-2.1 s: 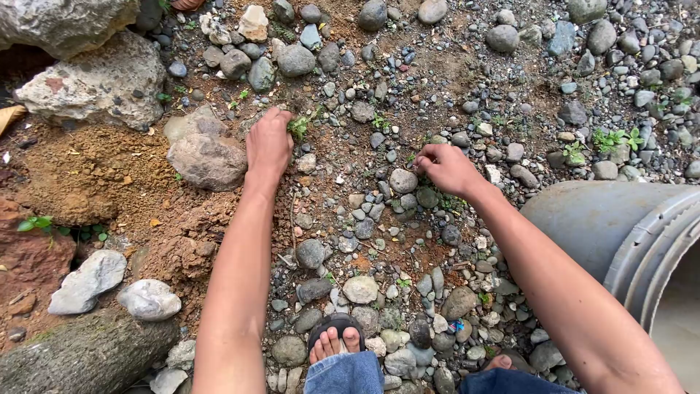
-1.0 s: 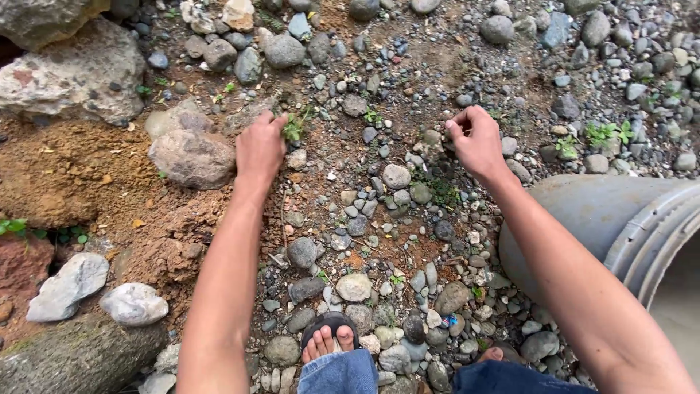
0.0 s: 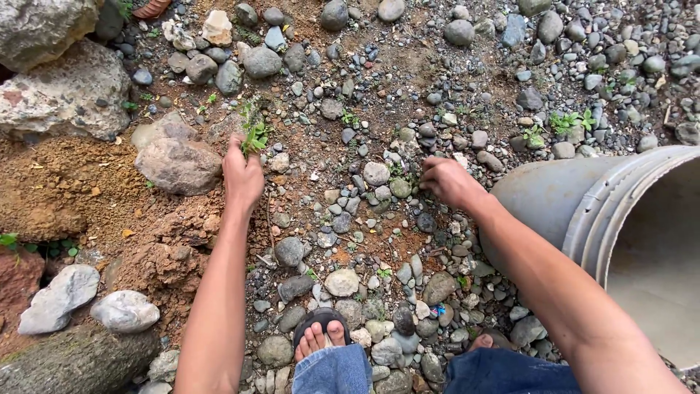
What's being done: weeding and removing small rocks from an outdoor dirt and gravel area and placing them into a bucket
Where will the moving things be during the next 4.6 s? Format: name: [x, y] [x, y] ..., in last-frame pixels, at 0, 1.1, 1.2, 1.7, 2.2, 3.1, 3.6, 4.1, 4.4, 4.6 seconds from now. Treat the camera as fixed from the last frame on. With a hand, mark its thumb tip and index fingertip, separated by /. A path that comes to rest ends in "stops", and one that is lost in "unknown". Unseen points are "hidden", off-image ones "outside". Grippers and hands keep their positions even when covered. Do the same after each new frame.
leafy green weed: [255, 134] [268, 141] [271, 141] [306, 168] [327, 170] stops
left hand: [252, 152]/[258, 148] [277, 151]/[287, 150] [278, 154]/[290, 149] [317, 167]/[309, 164] [290, 154]/[288, 151] [248, 116]/[254, 120] [265, 127]/[265, 128] [258, 105]/[250, 92] [268, 101]/[276, 97] [304, 133]/[312, 129]
right hand: [424, 187]/[422, 182] [420, 160]/[413, 159] [424, 153]/[416, 152] [414, 178]/[409, 176] [413, 140]/[417, 153] [410, 147]/[422, 160] [412, 150]/[425, 161] [415, 146]/[426, 158] [414, 144]/[425, 158] [390, 137]/[396, 143]

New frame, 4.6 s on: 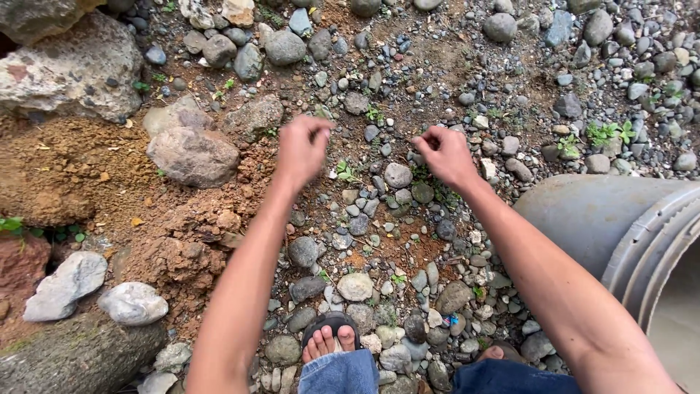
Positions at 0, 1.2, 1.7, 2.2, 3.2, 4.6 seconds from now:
leafy green weed: [347, 172] outside hidden hidden hidden hidden
dark green small-leaved weed clump: [440, 187] outside hidden hidden hidden hidden
left hand: [325, 130]/[334, 126] outside outside [578, 145]/[618, 164] [396, 169]/[393, 171] [403, 179]/[419, 169]
right hand: [415, 140]/[421, 146] outside outside outside [442, 197]/[437, 189] [453, 188]/[442, 180]

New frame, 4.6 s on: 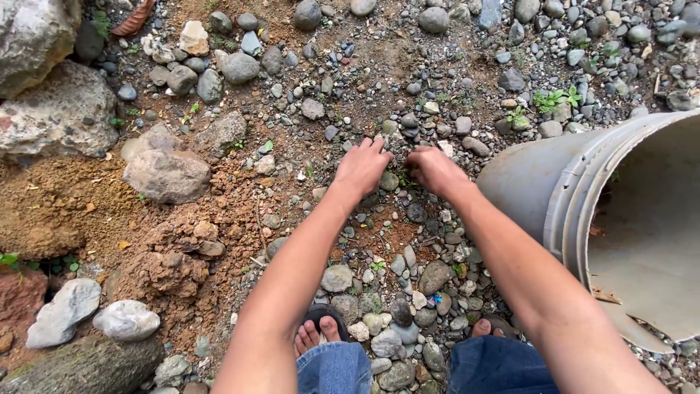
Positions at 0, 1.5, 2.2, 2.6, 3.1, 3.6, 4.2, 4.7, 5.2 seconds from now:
left hand: [369, 169]/[384, 159] [309, 177]/[305, 156] [329, 155]/[325, 160] [367, 177]/[365, 178] [358, 185]/[359, 190] [361, 185]/[360, 183] [362, 191]/[361, 189] [403, 156]/[405, 166] outside
right hand: [419, 171]/[407, 165] [408, 171]/[393, 169] [453, 133]/[438, 132] [452, 148]/[439, 152] [422, 175]/[415, 169] [435, 141]/[439, 138] [448, 121]/[444, 119] [412, 131]/[409, 122] outside

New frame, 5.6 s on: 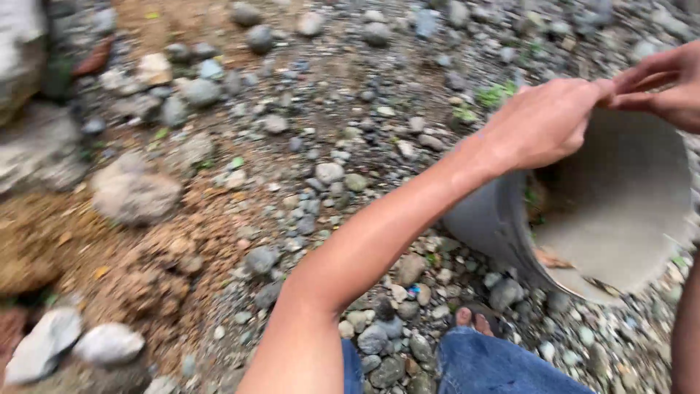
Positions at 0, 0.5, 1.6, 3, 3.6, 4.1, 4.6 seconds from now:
left hand: [577, 114]/[607, 93] [211, 130]/[224, 119] [202, 161]/[211, 167] [366, 108]/[366, 109] outside unknown
right hand: [614, 109]/[616, 100] [358, 92]/[351, 75] [396, 136]/[395, 132] [390, 119]/[388, 113] outside unknown

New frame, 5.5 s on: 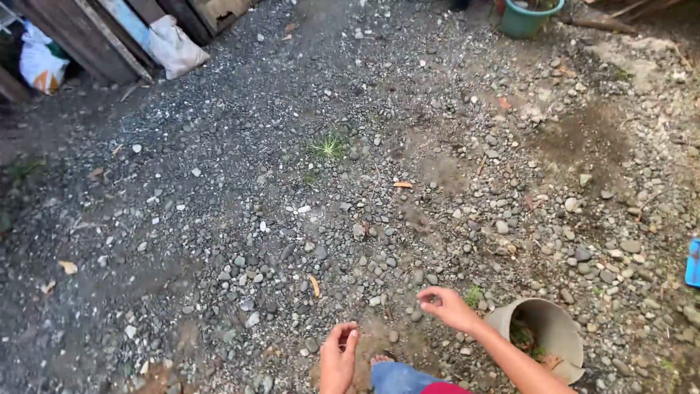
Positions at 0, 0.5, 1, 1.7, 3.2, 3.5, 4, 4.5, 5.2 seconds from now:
left hand: [353, 333]/[353, 328] [292, 250]/[294, 251] [328, 170]/[332, 171] [443, 176]/[444, 180] [473, 308]/[472, 309] [473, 299]/[472, 302] [485, 297]/[485, 298] [479, 294]/[478, 297] [476, 290]/[478, 294]
right hand: [422, 306]/[419, 298] [352, 242]/[352, 242] [366, 238]/[374, 228] [425, 249]/[432, 249] [392, 286]/[388, 304] [402, 296]/[394, 312] [388, 304]/[384, 306] [380, 305]/[377, 306] [386, 305]/[384, 309]

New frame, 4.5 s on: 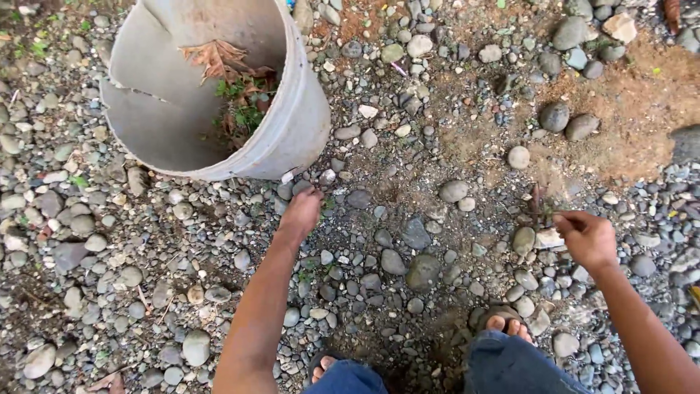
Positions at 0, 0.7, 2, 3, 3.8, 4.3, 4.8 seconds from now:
thin reddish-brown dried leaf: [536, 198] [530, 201] [575, 212] [579, 195] [537, 150] [355, 11] hidden
left hand: [319, 202]/[321, 198] [320, 213]/[319, 203] [527, 210]/[514, 201] [507, 209]/[515, 207] [516, 157]/[517, 171] [371, 41]/[380, 40] [252, 88]/[222, 50]
right hand: [554, 218]/[555, 216] [534, 215]/[536, 207] [562, 241]/[562, 243] [566, 223]/[565, 230] [527, 176]/[524, 181] [476, 188]/[483, 145] [443, 211]/[437, 189]

